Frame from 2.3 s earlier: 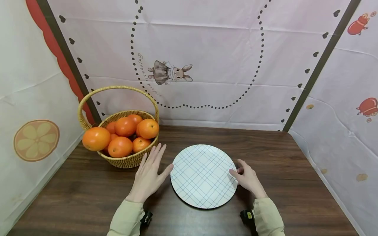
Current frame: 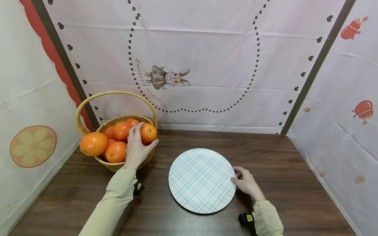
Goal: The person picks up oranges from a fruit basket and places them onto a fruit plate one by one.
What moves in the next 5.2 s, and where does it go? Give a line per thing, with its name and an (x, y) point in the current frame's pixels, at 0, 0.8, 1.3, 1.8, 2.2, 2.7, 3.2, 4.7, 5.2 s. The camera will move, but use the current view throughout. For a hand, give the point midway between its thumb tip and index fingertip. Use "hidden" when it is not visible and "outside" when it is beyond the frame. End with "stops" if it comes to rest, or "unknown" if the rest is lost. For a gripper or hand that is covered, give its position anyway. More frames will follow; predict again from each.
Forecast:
small orange: (148, 133) (148, 133) (152, 136) (172, 150) (182, 158) (187, 161) (189, 158) stops
left hand: (144, 131) (145, 130) (149, 133) (169, 146) (178, 153) (182, 157) (184, 154) (183, 152) (177, 151)

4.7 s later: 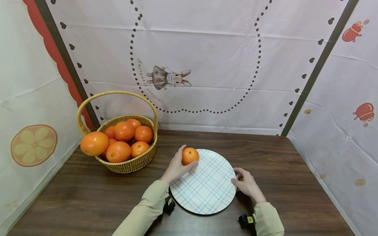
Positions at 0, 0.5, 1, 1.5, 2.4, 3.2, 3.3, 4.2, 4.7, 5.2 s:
large orange: (95, 144) (95, 144) (95, 144) (95, 144) (96, 143) (95, 143) (94, 143) (103, 148) (123, 153) (146, 158)
left hand: (184, 152) (178, 151) (156, 143) (118, 134) (95, 135) (90, 138) (90, 137) (100, 141) (120, 147) (142, 153)

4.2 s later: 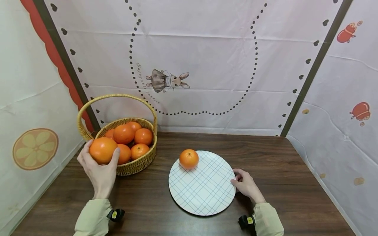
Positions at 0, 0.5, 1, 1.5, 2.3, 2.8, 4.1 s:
large orange: (103, 150) (123, 155) (146, 160) (165, 163) (176, 172) (179, 179) (180, 174)
left hand: (100, 143) (120, 149) (141, 155) (163, 159) (173, 169) (175, 175) (176, 172)

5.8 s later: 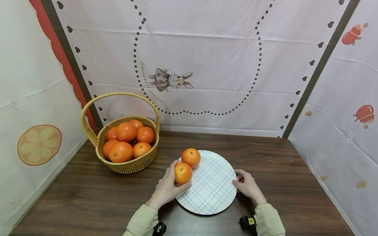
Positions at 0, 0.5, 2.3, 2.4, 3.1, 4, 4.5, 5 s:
left hand: (177, 170) (177, 170) (178, 166) (178, 166) (179, 165) (173, 159) (163, 155) (156, 152)

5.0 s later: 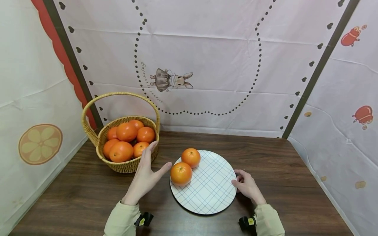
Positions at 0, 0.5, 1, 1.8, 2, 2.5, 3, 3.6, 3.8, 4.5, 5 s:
left hand: (157, 152) (149, 149) (137, 146) (123, 144) stops

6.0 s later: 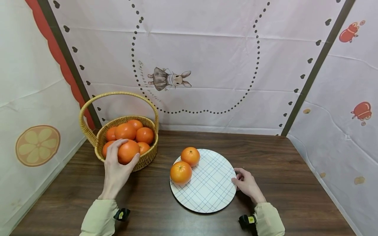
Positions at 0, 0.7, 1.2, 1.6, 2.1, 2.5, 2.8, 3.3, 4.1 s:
dark orange: (128, 151) (140, 155) (146, 158) (150, 160) (152, 162) (153, 162) (157, 163) (164, 165) (175, 170)
left hand: (127, 148) (139, 151) (144, 154) (149, 156) (151, 159) (153, 159) (156, 160) (164, 163) (175, 167)

